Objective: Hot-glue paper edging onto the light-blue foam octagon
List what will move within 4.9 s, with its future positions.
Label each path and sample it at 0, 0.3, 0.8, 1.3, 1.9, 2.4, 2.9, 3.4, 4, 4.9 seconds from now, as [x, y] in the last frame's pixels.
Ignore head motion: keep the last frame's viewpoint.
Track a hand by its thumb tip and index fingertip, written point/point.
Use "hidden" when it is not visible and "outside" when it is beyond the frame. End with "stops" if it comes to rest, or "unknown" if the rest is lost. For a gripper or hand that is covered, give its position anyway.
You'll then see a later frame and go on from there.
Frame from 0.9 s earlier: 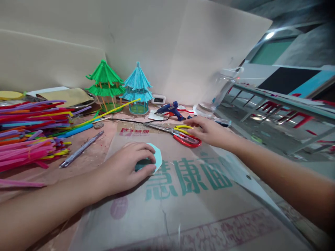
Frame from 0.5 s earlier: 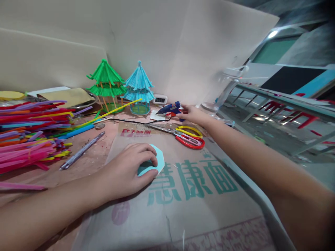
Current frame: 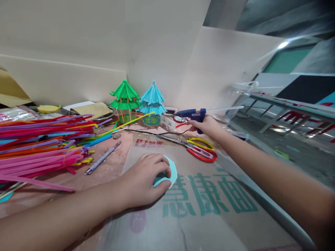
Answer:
dark blue hot glue gun: [193, 115] [204, 113] [218, 162] [203, 178] [203, 179] [202, 178] [202, 180] [204, 180] [227, 143] [180, 122]
right hand: [187, 121]/[189, 124] [196, 121]/[193, 123] [216, 179]/[209, 170] [202, 195]/[206, 185] [200, 196]/[205, 187] [199, 195]/[204, 185] [199, 196]/[205, 186] [200, 196]/[204, 185] [220, 153]/[214, 152] [176, 125]/[178, 127]

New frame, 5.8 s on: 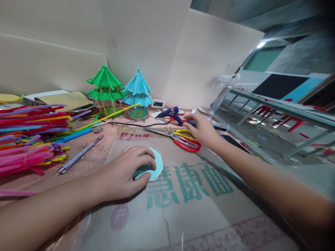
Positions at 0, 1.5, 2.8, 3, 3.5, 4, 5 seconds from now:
left hand: [148, 174]/[155, 173] [150, 182]/[151, 177] [153, 186]/[155, 163] [152, 184]/[155, 153] [149, 181]/[155, 153] stops
right hand: [183, 124]/[183, 120] [167, 180]/[158, 180] [171, 162]/[172, 164] [169, 160]/[165, 162] [167, 174]/[154, 176] [169, 165]/[157, 163] [166, 196]/[165, 188]

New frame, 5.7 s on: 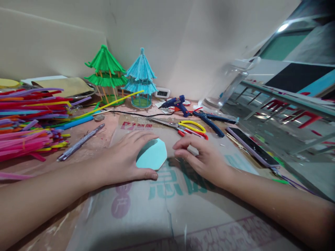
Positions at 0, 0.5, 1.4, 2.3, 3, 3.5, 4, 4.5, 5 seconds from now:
light-blue foam octagon: [152, 155] [156, 143] [158, 146] [158, 165] [160, 162] [160, 154] [156, 162] [156, 169] [157, 157]
left hand: [157, 176]/[157, 138] [161, 156]/[154, 117] [155, 141]/[150, 144] [154, 139]/[144, 155] [157, 147]/[151, 158] [156, 143]/[154, 149] [155, 143]/[149, 151] [157, 145]/[146, 156] [157, 139]/[154, 148]
right hand: [176, 149]/[175, 150] [168, 151]/[174, 159] [170, 146]/[174, 153] [169, 148]/[180, 162] [172, 144]/[180, 161] [172, 144]/[178, 161] [170, 145]/[179, 161] [167, 149]/[175, 161] [168, 148]/[178, 162]

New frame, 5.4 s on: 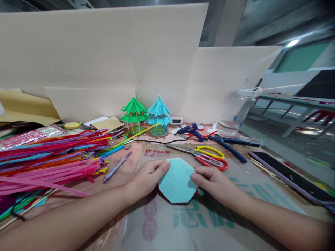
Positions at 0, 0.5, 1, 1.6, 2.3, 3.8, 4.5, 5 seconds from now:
light-blue foam octagon: [178, 181] [177, 181] [177, 189] [164, 171] [162, 175] stops
left hand: [174, 163]/[175, 174] [174, 166]/[177, 170] [176, 170]/[174, 179] [160, 159]/[167, 153] [159, 176]/[165, 166] [164, 185]/[163, 177] [159, 178]/[162, 179] [159, 175]/[163, 178]
right hand: [186, 175]/[195, 188] [189, 172]/[196, 186] [186, 176]/[194, 188] [198, 189]/[192, 191] [179, 215]/[159, 187] [199, 148]/[196, 147] [199, 148]/[195, 147] [200, 147]/[195, 143]

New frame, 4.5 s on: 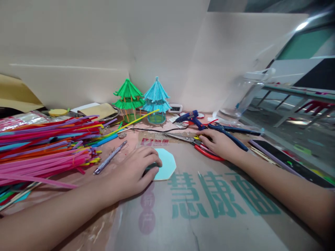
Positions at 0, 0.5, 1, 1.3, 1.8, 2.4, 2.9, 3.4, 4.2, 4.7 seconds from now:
light-blue foam octagon: [161, 165] [161, 165] [161, 165] [161, 165] [161, 165] [161, 165] [159, 165] [166, 155] [170, 176] [171, 183]
left hand: [157, 168]/[160, 169] [156, 165]/[161, 168] [158, 170]/[160, 169] [158, 170]/[160, 169] [157, 168]/[160, 170] [159, 175]/[158, 169] [160, 186]/[164, 150] [169, 178]/[160, 133] [171, 173]/[164, 174] [163, 169]/[152, 188]
right hand: [200, 136]/[195, 136] [201, 136]/[195, 131] [185, 174]/[166, 175] [183, 180]/[163, 182] [183, 172]/[168, 174] [184, 174]/[167, 179] [184, 159]/[172, 149] [176, 164]/[176, 167] [177, 169]/[179, 175] [178, 177]/[181, 182]

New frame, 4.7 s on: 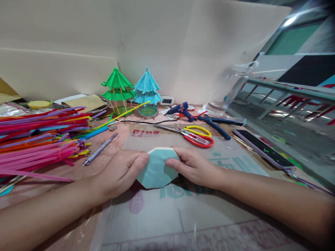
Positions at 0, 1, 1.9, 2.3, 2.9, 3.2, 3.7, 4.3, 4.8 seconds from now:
light-blue foam octagon: [158, 167] [160, 164] [158, 147] [160, 152] [158, 154] [156, 152] [156, 152] [151, 165] [151, 165]
left hand: [150, 155]/[140, 173] [152, 159]/[144, 173] [158, 158]/[151, 165] [160, 162]/[154, 171] [154, 162]/[147, 177] [156, 164]/[151, 170] [159, 160]/[152, 172] [149, 158]/[148, 143] [150, 185]/[158, 149]
right hand: [165, 162]/[168, 167] [164, 156]/[161, 159] [161, 158]/[165, 160] [160, 161]/[161, 160] [164, 165]/[163, 165] [162, 161]/[156, 146] [160, 160]/[160, 155] [173, 145]/[162, 137] [168, 188]/[151, 162]

